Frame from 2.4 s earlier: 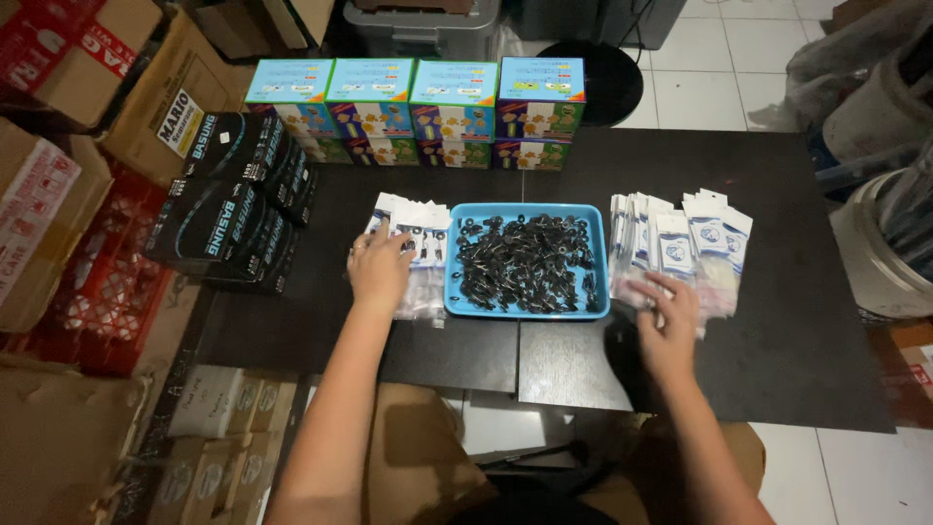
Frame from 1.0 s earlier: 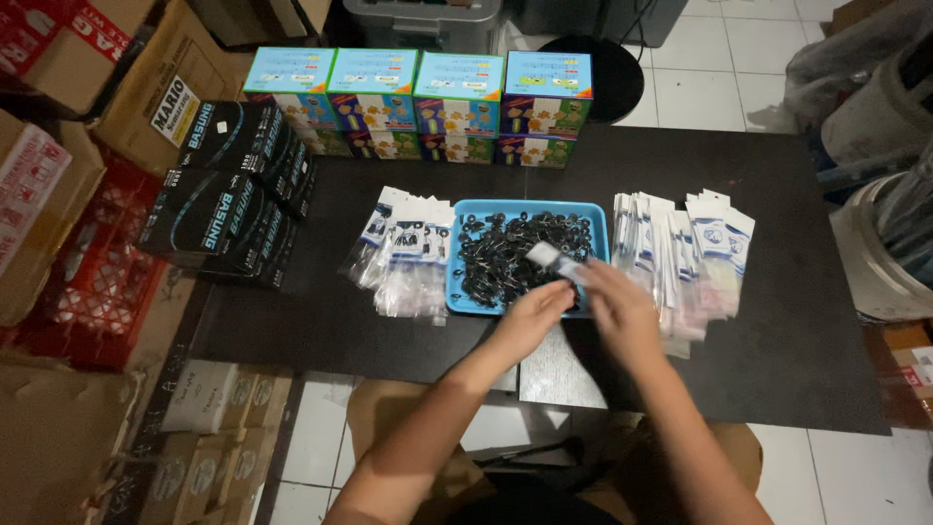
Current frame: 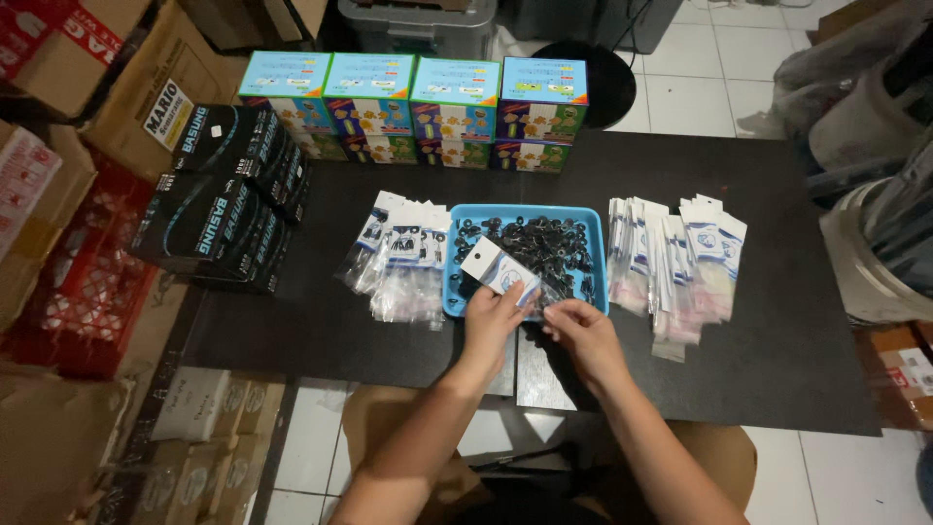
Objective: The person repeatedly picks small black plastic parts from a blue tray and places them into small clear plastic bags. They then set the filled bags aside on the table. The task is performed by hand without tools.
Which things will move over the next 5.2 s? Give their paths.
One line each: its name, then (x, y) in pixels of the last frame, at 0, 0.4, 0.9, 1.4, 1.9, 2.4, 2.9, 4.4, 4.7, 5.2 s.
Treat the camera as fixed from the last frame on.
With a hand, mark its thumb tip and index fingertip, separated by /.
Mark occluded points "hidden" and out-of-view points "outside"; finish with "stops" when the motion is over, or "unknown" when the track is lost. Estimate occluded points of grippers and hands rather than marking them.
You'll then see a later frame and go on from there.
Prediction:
clear plastic bag with white and blue header: (513, 281) (510, 284) (508, 288) (515, 301) (514, 300) (509, 295) (500, 265) (504, 268) (510, 278) (509, 278)
small black plastic part: hidden hidden hidden hidden hidden hidden (590, 273) (564, 277) (562, 285) (548, 289)
left hand: (522, 291)/(516, 286) (523, 293)/(518, 285) (517, 316)/(502, 260) (530, 337)/(521, 292) (529, 334)/(519, 293) (531, 319)/(520, 288) (501, 278)/(495, 260) (508, 284)/(501, 258) (517, 301)/(510, 264) (517, 302)/(511, 265)
right hand: (547, 321)/(551, 316) (542, 316)/(543, 310) (553, 306)/(541, 306) (541, 313)/(536, 318) (545, 304)/(522, 311) (539, 319)/(520, 297) (592, 290)/(593, 281) (569, 292)/(569, 278) (564, 292)/(568, 282) (554, 301)/(560, 289)

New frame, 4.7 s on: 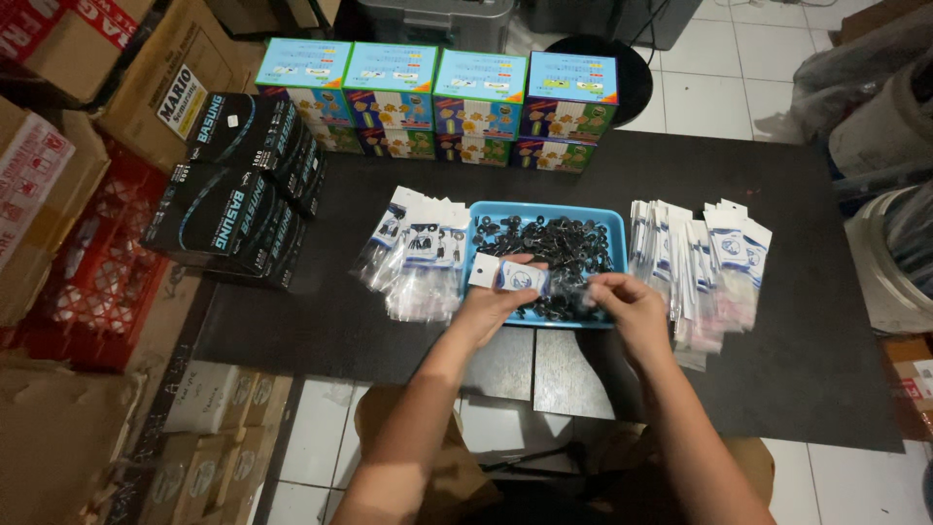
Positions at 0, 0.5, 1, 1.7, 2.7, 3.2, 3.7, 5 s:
small black plastic part: (585, 290) (571, 295) (566, 294) (555, 294) (529, 286) hidden hidden (509, 278)
right hand: (587, 298)/(591, 287) (577, 307)/(583, 294) (583, 304)/(587, 292) (570, 307)/(572, 303) (576, 347)/(545, 296) (570, 341)/(533, 298) (574, 342)/(538, 298) (595, 299)/(599, 292)

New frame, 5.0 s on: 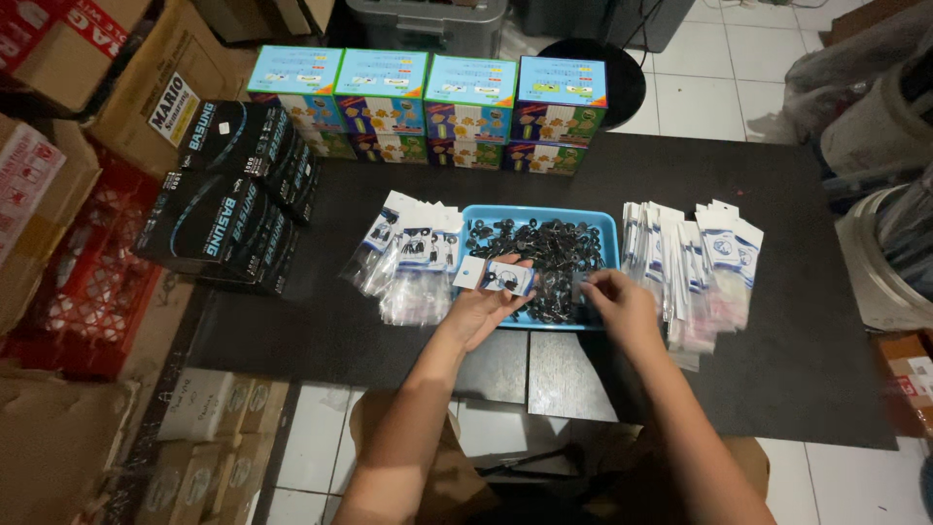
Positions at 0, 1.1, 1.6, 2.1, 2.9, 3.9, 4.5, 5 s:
small black plastic part: (585, 280) (587, 298) (574, 299) (548, 297) (529, 292) (524, 286) hidden hidden
left hand: (515, 299)/(519, 267) (521, 307)/(523, 271) (525, 311)/(528, 275) (532, 316)/(534, 276) (530, 314)/(532, 277) (532, 311)/(532, 272) (523, 284)/(520, 272) (544, 293)/(529, 281)
right hand: (586, 300)/(590, 293) (584, 308)/(601, 296) (577, 304)/(600, 290) (557, 308)/(584, 293) (570, 342)/(580, 289) (568, 338)/(590, 282) (559, 313)/(591, 275) (552, 309)/(571, 279)

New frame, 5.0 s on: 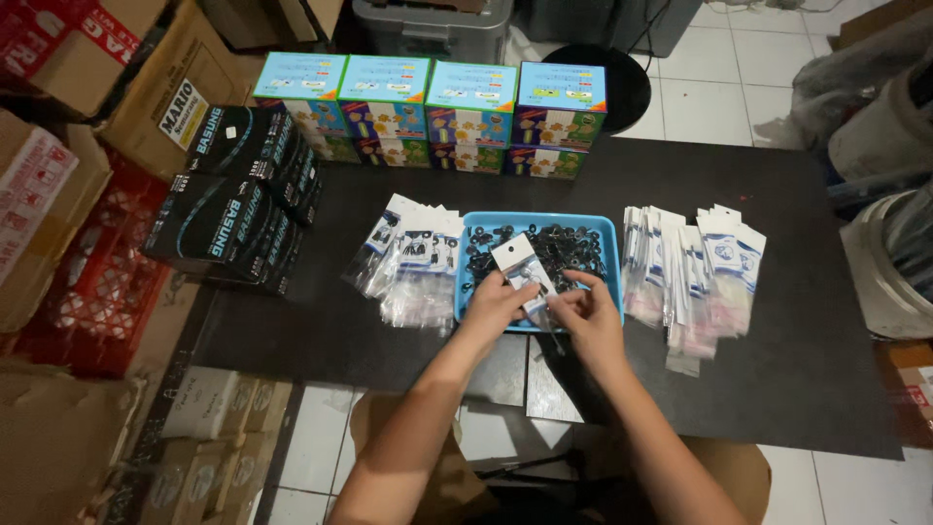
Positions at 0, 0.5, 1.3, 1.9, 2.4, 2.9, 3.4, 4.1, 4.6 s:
clear plastic bag with white and blue header: (531, 283) (531, 295) (428, 261) (431, 263) (418, 260) stops
clear plastic bag with white and blue header: hidden hidden hidden hidden (706, 266) (701, 262) (678, 263) (531, 293) (530, 295)
left hand: (541, 295)/(528, 283) (546, 304)/(534, 293) (430, 274)/(408, 214) (433, 255)/(402, 230) (498, 304)/(495, 282) (513, 326)/(516, 306) (527, 339)/(534, 313) (524, 302)/(524, 309) (527, 306)/(533, 307)
right hand: (550, 311)/(569, 281) (549, 314)/(563, 286) (597, 322)/(605, 303) (707, 288)/(733, 269) (701, 282)/(707, 279) (695, 284)/(699, 271) (700, 282)/(696, 275) (566, 318)/(606, 279) (564, 316)/(572, 309)

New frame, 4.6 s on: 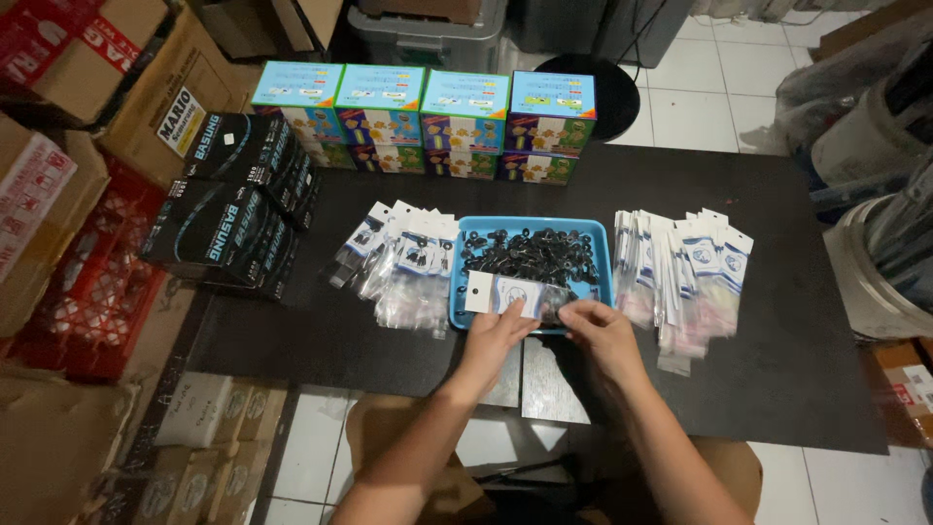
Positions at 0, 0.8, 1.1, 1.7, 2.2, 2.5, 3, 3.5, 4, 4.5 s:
clear plastic bag with white and blue header: (525, 299) (522, 305) (523, 307) (515, 286) (500, 269) (503, 270) (506, 277) (508, 275) (511, 277) (516, 285)
small black plastic part: hidden hidden hidden hidden hidden hidden (572, 284) (571, 283) (564, 284) (543, 293)
left hand: (523, 309)/(528, 311) (527, 324)/(517, 280) (537, 331)/(528, 290) (527, 309)/(519, 281) (486, 277)/(497, 265) (491, 278)/(502, 266) (498, 284)/(504, 269) (499, 283)/(504, 268) (508, 288)/(507, 268) (520, 303)/(518, 274)
right hand: (559, 319)/(566, 313) (555, 310)/(539, 318) (564, 311)/(544, 311) (535, 334)/(529, 292) (575, 308)/(571, 295) (547, 308)/(562, 297) (578, 289)/(583, 288) (582, 294)/(579, 282) (576, 295)/(579, 284) (555, 304)/(561, 297)

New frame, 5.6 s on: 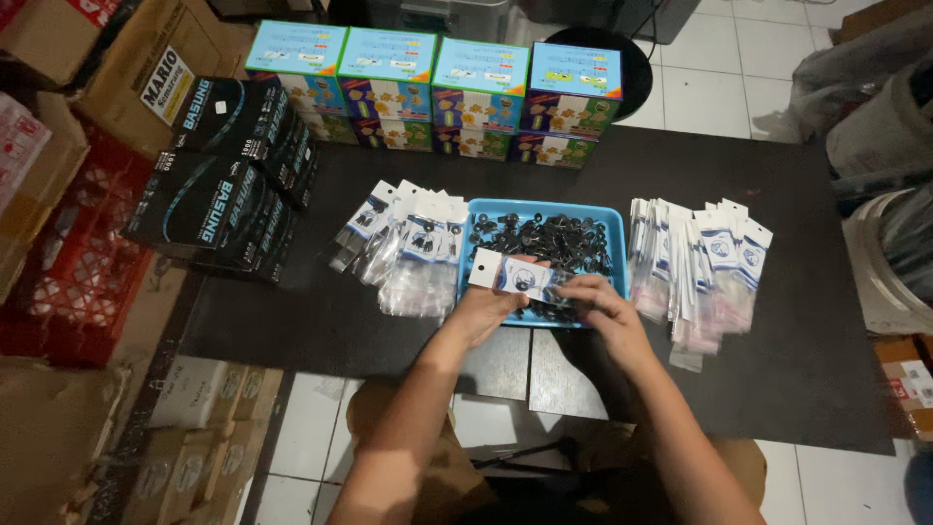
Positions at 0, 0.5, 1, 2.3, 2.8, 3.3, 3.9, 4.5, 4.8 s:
small black plastic part: (554, 289) (535, 285) (506, 275) (508, 277) stops
small black plastic part: hidden hidden hidden hidden (588, 276) (595, 268) (568, 290) stops
left hand: (540, 305)/(534, 264) (538, 308)/(529, 264) (520, 295)/(522, 263) (521, 296)/(523, 264) (519, 293)/(523, 263) (524, 298)/(525, 265) (530, 303)/(523, 259) (536, 311)/(537, 271) (529, 309)/(526, 274)
right hand: (579, 321)/(562, 301) (571, 343)/(543, 295) (599, 310)/(585, 282) (559, 273)/(582, 281) (585, 294)/(586, 286) (608, 290)/(600, 286) (587, 312)/(584, 292) (583, 306)/(586, 295) (611, 307)/(613, 297)

